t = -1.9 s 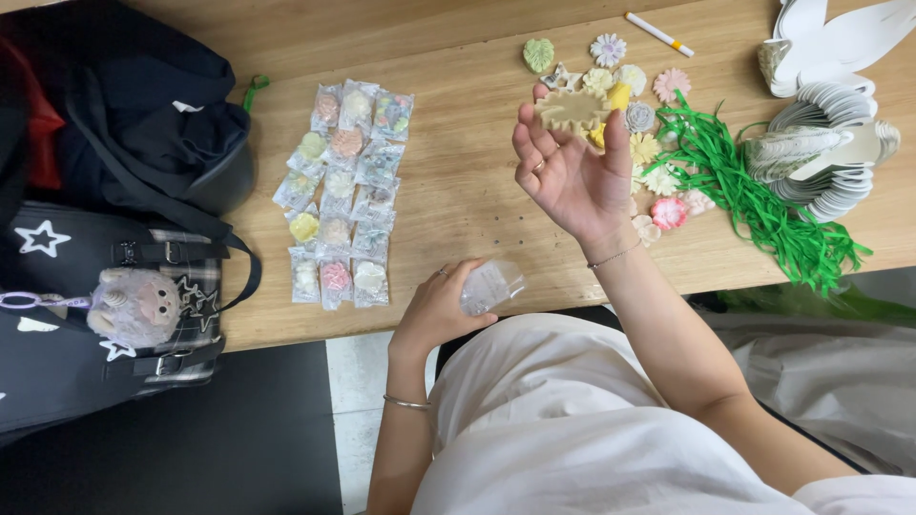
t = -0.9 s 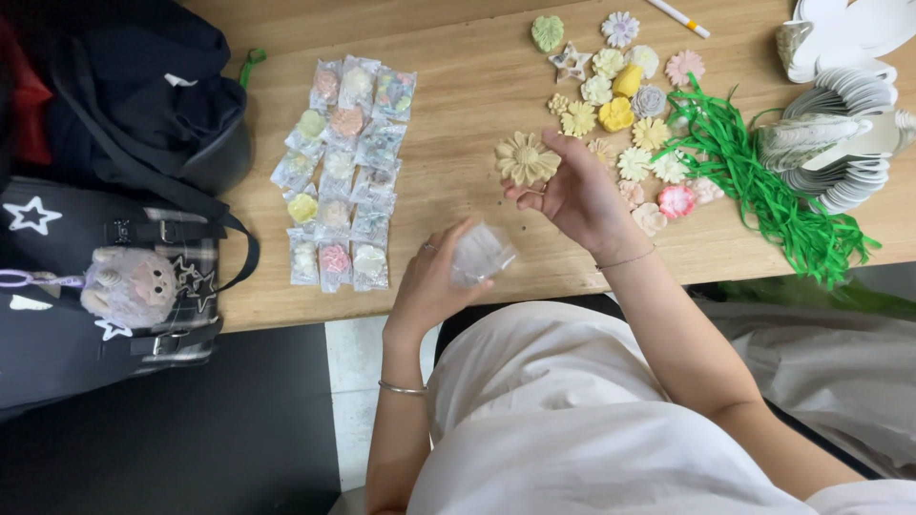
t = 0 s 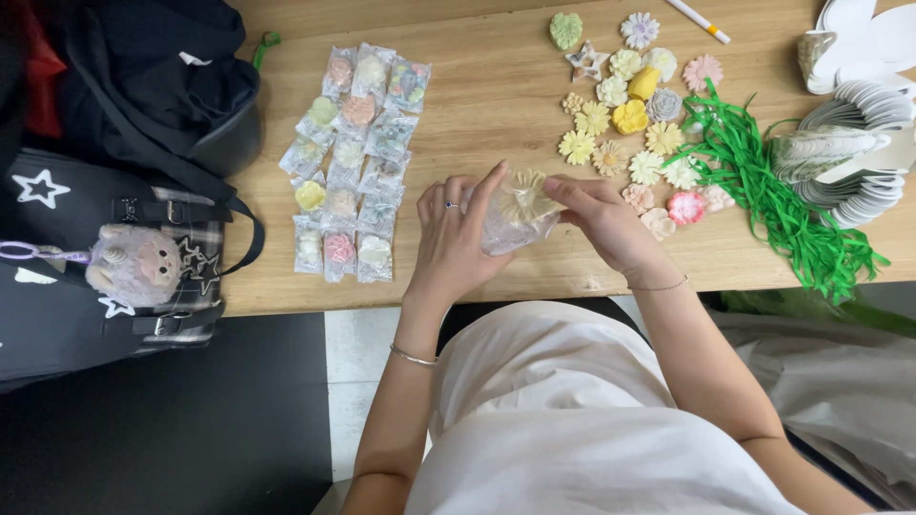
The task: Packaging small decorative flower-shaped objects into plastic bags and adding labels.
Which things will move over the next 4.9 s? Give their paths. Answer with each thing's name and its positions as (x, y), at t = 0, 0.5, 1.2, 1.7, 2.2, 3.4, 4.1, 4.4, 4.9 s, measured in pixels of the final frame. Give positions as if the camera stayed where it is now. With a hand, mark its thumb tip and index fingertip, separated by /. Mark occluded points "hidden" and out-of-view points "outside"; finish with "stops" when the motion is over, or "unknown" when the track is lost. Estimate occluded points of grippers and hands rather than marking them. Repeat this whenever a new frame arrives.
beige daisy-shaped flower: (528, 196) (527, 221) (535, 234) (562, 188) (530, 205) (528, 227) (542, 227) (534, 215) hidden
clear printed plastic bag: (512, 217) (518, 226) (534, 246) (531, 205) (558, 210) (541, 212) (540, 205) (528, 199) (520, 204)
left hand: (512, 247)/(502, 164) (522, 259)/(487, 166) (542, 282)/(532, 182) (486, 200)/(490, 190) (545, 218)/(544, 191) (507, 205)/(510, 226) (533, 235)/(531, 195) (523, 231)/(516, 192) (493, 233)/(498, 214)
right hand: (560, 186)/(538, 189) (559, 224)/(544, 223) (550, 256)/(549, 252) (585, 202)/(581, 207) (565, 214)/(574, 194) (579, 195)/(576, 172) (576, 191)/(569, 193) (566, 189)/(575, 207) (563, 180)/(562, 176)

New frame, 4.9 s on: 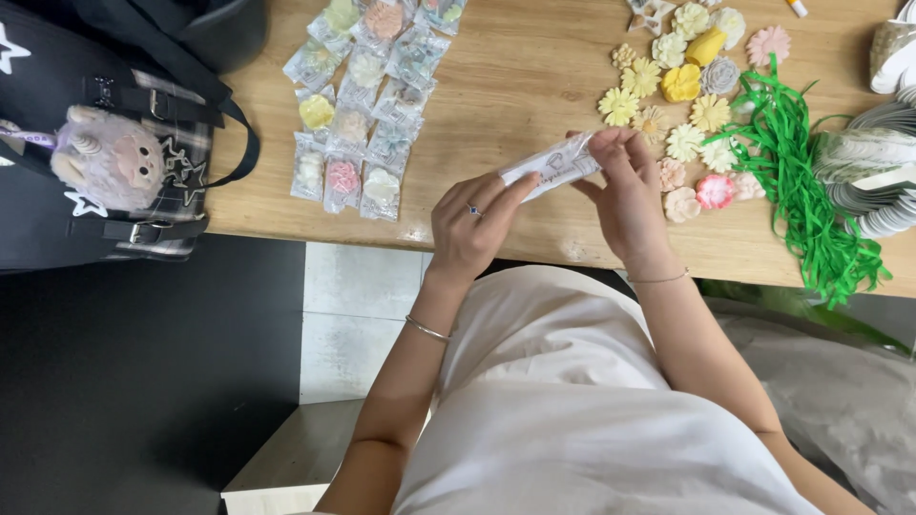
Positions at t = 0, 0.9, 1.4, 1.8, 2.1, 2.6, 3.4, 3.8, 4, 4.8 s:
beige daisy-shaped flower: hidden hidden hidden hidden (422, 179) (400, 190) (406, 176) (405, 178) (422, 143) (422, 143)
clear printed plastic bag: (550, 164) (536, 167) (538, 182) (529, 192) (421, 180) (400, 192) (406, 176) (405, 180) (421, 146) (421, 146)
left hand: (517, 192)/(529, 171) (508, 191)/(460, 134) (512, 195)/(526, 176) (496, 205)/(492, 200) (426, 189)/(414, 193) (407, 199)/(380, 209) (407, 188)/(344, 191) (412, 186)/(332, 193) (410, 186)/(323, 180) unknown
right hand: (599, 145)/(599, 141) (566, 148)/(561, 155) (560, 160)/(568, 136) (555, 165)/(550, 150) (564, 162)/(557, 159) (553, 173)/(547, 169) (552, 180)/(547, 178) (556, 182)/(550, 177) (579, 165)/(573, 162) unknown

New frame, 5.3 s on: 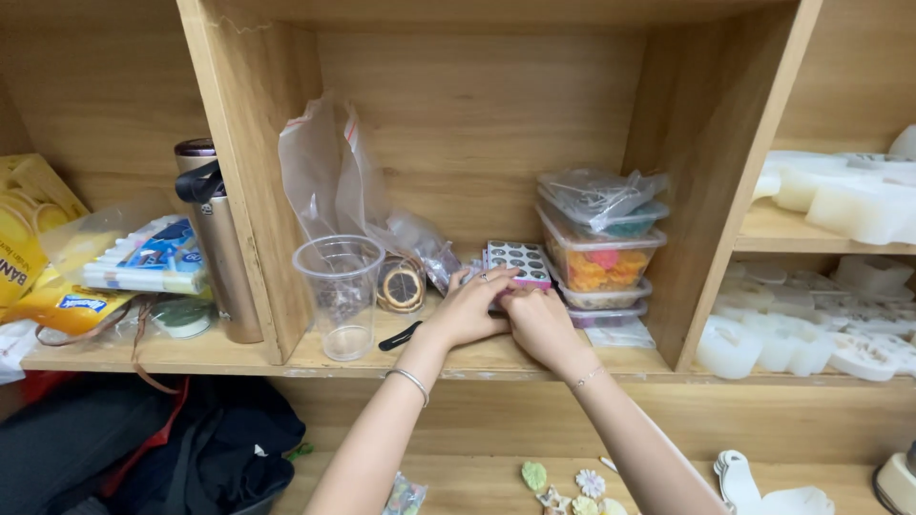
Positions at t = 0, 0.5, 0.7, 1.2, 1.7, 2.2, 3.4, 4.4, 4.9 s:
clear printed plastic bag: hidden hidden hidden (516, 283) (524, 385) outside outside outside outside
left hand: (513, 325)/(515, 284) (505, 317)/(504, 298) (503, 315)/(501, 302) (522, 308)/(506, 255) (511, 426)/(484, 374) outside/(466, 505) outside outside outside
right hand: (515, 312)/(506, 307) (528, 321)/(516, 311) (521, 309)/(519, 307) (545, 306)/(552, 304) (554, 406)/(584, 368) outside/(472, 500) outside outside outside

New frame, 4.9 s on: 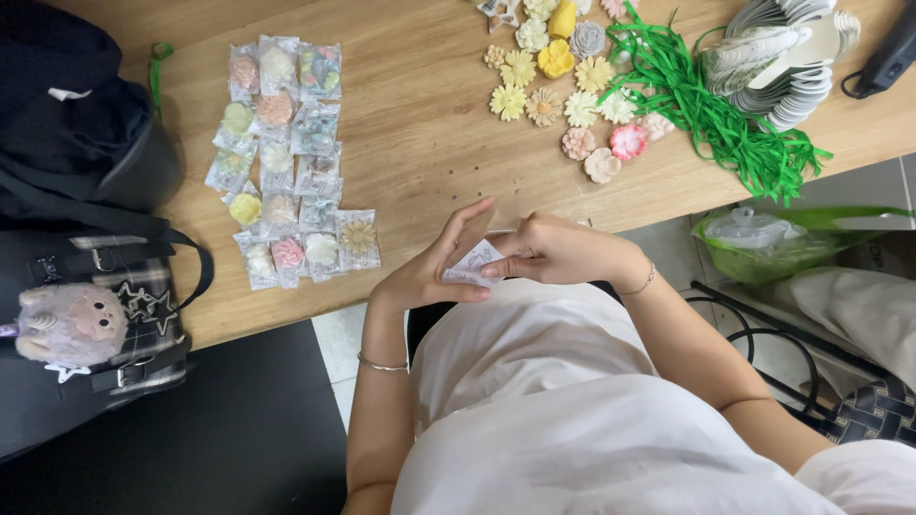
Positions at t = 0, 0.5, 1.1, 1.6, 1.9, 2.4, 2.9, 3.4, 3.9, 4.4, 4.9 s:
pale yellow daisy-shaped flower: (507, 102) (507, 102) (509, 110) (500, 111) (497, 98) (524, 76) (540, 115) (507, 103) (488, 118) (533, 134) (557, 126)
clear printed plastic bag: (474, 263) (465, 241) (427, 244) (437, 233) (440, 232) (439, 236) (446, 230) stops
left hand: (486, 302)/(490, 202) (475, 284)/(459, 193) (459, 285)/(398, 205) (465, 275)/(409, 196) (468, 277)/(413, 197) (467, 276)/(408, 196) (473, 271)/(417, 193) (468, 272)/(415, 199) (469, 268)/(415, 197) stops
right hand: (493, 282)/(483, 272) (508, 220)/(489, 202) (498, 129)/(540, 91) (512, 135)/(517, 100) (517, 117)/(511, 61) (567, 74)/(502, 51) (581, 121)/(545, 66) (551, 124)/(522, 43) (520, 130)/(502, 60) (536, 98)/(511, 99) (584, 78)/(533, 101)

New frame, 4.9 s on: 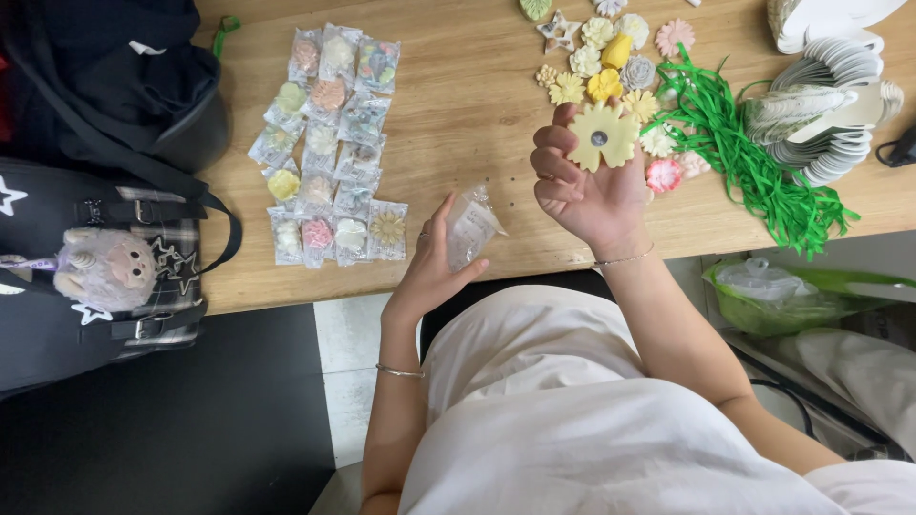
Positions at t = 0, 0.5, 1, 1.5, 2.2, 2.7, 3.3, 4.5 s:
pale yellow daisy-shaped flower: (601, 137) (606, 151) (565, 164) (560, 133) (545, 166) (519, 183) (503, 199) (503, 199)
clear printed plastic bag: (471, 227) (470, 226) (469, 227) (470, 228) (471, 218) (483, 221) (486, 219) (531, 197)
left hand: (485, 264)/(448, 194) (486, 262)/(450, 193) (485, 263)/(448, 194) (485, 263)/(449, 195) (492, 255)/(440, 176) (494, 254)/(458, 174) (492, 252)/(457, 170) (509, 203)/(508, 177)
right hand: (627, 100)/(579, 114) (617, 111)/(580, 124) (584, 133)/(555, 116) (549, 163)/(564, 88) (515, 195)/(560, 136) (500, 213)/(524, 155) (504, 226)/(506, 172) (567, 187)/(538, 183)

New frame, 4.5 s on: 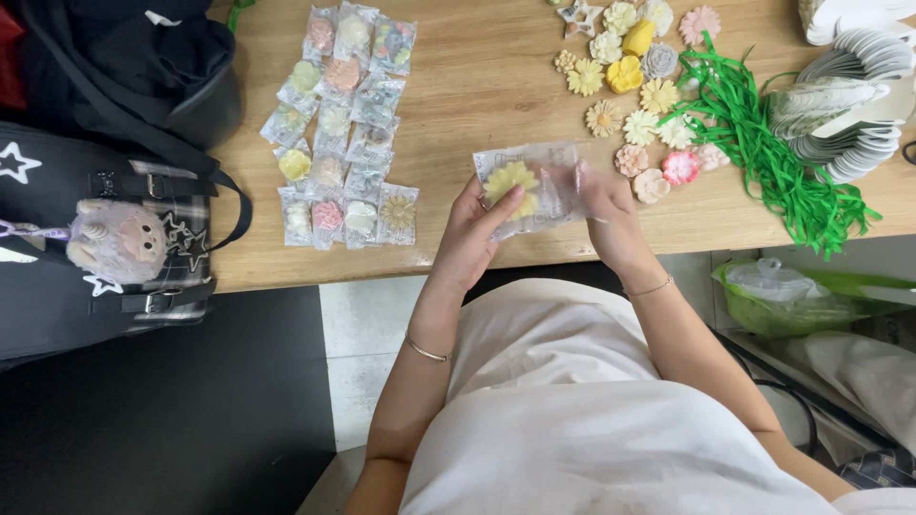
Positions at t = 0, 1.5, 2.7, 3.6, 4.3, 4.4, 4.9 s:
pale yellow daisy-shaped flower: (510, 189) (542, 202) (496, 189) (435, 200) (411, 176) stops
clear printed plastic bag: (538, 187) (544, 180) (492, 183) (435, 204) (409, 175) stops
left hand: (515, 192)/(516, 166) (501, 173)/(492, 146) (493, 204)/(474, 179) (434, 211)/(424, 208) (445, 258)/(431, 239) (445, 259)/(432, 238) (444, 254)/(428, 220)
right hand: (576, 178)/(546, 173) (582, 154)/(575, 157) (531, 152)/(539, 167) (456, 190)/(444, 180) (416, 168)/(427, 159) (418, 168)/(435, 153) (474, 141)/(473, 142)

